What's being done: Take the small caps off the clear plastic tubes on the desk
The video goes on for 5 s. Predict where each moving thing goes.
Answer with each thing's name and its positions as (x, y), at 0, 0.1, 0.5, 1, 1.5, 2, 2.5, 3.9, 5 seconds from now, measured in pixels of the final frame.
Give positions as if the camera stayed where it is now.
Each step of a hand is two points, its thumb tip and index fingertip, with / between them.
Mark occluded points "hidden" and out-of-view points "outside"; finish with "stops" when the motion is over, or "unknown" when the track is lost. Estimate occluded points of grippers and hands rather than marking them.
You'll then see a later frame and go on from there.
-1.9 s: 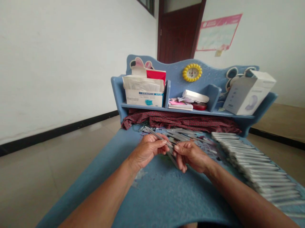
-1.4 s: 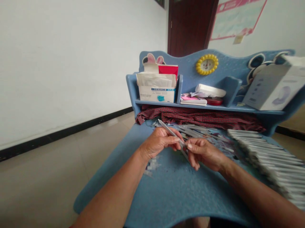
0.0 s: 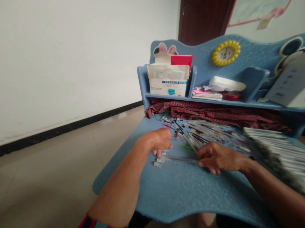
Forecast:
clear plastic pen tube: (185, 160) (185, 160) (185, 144) (189, 128) (189, 129) (188, 130) (188, 130) (258, 126) (256, 126)
small clear cap: hidden hidden (171, 128) (171, 117) (172, 116) (172, 117) (174, 118) hidden hidden
left hand: (173, 150)/(169, 151) (173, 149)/(168, 150) (174, 129)/(171, 132) (173, 116)/(170, 118) (172, 116)/(171, 121) (174, 117)/(170, 123) (177, 117)/(174, 122) (193, 133)/(188, 136) (192, 138)/(188, 140)
right hand: (200, 165)/(205, 169) (199, 164)/(205, 168) (202, 150)/(206, 154) (203, 139)/(204, 142) (199, 139)/(203, 140) (199, 137)/(200, 142) (201, 137)/(201, 141) (270, 126)/(266, 127) (277, 130)/(263, 127)

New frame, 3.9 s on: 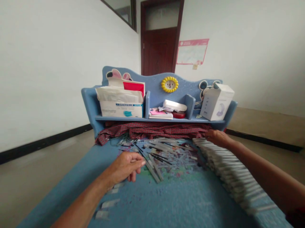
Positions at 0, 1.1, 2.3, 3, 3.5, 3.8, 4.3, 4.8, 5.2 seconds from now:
clear plastic pen tube: hidden hidden (149, 170) (143, 160) (141, 158) (141, 157) (121, 148) (123, 149) (136, 154)
thin black pen refill: hidden hidden hidden hidden (160, 160) (160, 160) (153, 161) (150, 159) (152, 163)
left hand: (148, 162)/(145, 166) (147, 168)/(145, 171) (141, 168)/(140, 171) (145, 159)/(145, 163) (143, 156)/(142, 160) (140, 154)/(140, 157) (120, 145)/(120, 148) (126, 147)/(125, 150) (140, 152)/(140, 155)
right hand: (208, 139)/(206, 140) (212, 140)/(206, 140) (158, 182)/(161, 179) (155, 169)/(157, 175) (171, 166)/(171, 166) (171, 166)/(171, 169) (165, 172)/(168, 175) (166, 172)/(168, 176) (160, 169)/(163, 174)

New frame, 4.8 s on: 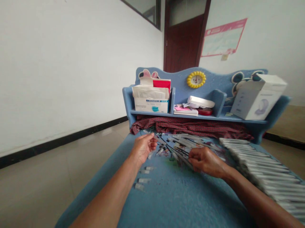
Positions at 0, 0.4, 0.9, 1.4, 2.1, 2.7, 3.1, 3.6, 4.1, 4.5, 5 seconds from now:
clear plastic pen tube: (153, 136) (164, 142) (162, 139) (166, 139) (165, 141) (168, 145) stops
left hand: (155, 135)/(154, 137) (167, 141)/(167, 143) (163, 137)/(165, 139) (166, 139)/(168, 140) (167, 140)/(167, 142) (169, 142)/(169, 145) (170, 142)/(169, 143) (170, 142)/(169, 144) (170, 142)/(169, 144) (169, 142)/(169, 142) (169, 141)/(169, 141)
right hand: (191, 162)/(193, 166) (186, 158)/(188, 163) (193, 151)/(194, 154) (226, 158)/(219, 153) (197, 157)/(193, 159) (186, 158)/(185, 159) (186, 156)/(185, 157) (185, 156)/(184, 156) (184, 157)/(184, 157) (185, 155)/(180, 155) (184, 156)/(183, 158)

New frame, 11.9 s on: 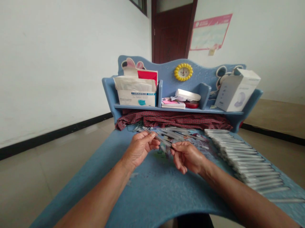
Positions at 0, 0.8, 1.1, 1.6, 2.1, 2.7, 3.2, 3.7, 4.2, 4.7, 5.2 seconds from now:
clear plastic pen tube: (157, 137) (147, 131) (143, 131) (138, 131) (133, 129) (139, 130) (144, 131) (145, 131) (145, 132) stops
left hand: (156, 136)/(156, 136) (147, 132)/(146, 132) (144, 131)/(142, 132) (140, 130)/(138, 132) (133, 128)/(133, 129) (139, 129)/(139, 130) (144, 131)/(144, 132) (145, 131)/(144, 132) (146, 132)/(145, 133) stops
right hand: (172, 145)/(172, 155) (167, 158)/(171, 162) (165, 160)/(171, 165) (162, 150)/(169, 153) (152, 144)/(152, 144) (162, 138)/(164, 136) (161, 139)/(163, 137) (161, 139)/(163, 137) (163, 141)/(162, 139) (163, 142)/(162, 142) (162, 141)/(163, 147)

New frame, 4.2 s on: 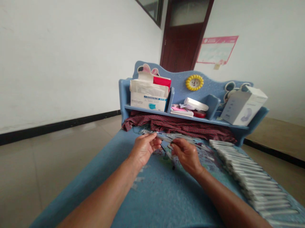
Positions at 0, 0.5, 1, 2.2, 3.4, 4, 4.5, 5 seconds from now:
right hand: (173, 146)/(172, 144) (174, 147)/(171, 147) (173, 145)/(172, 152) (175, 146)/(172, 155) (175, 143)/(172, 154) stops

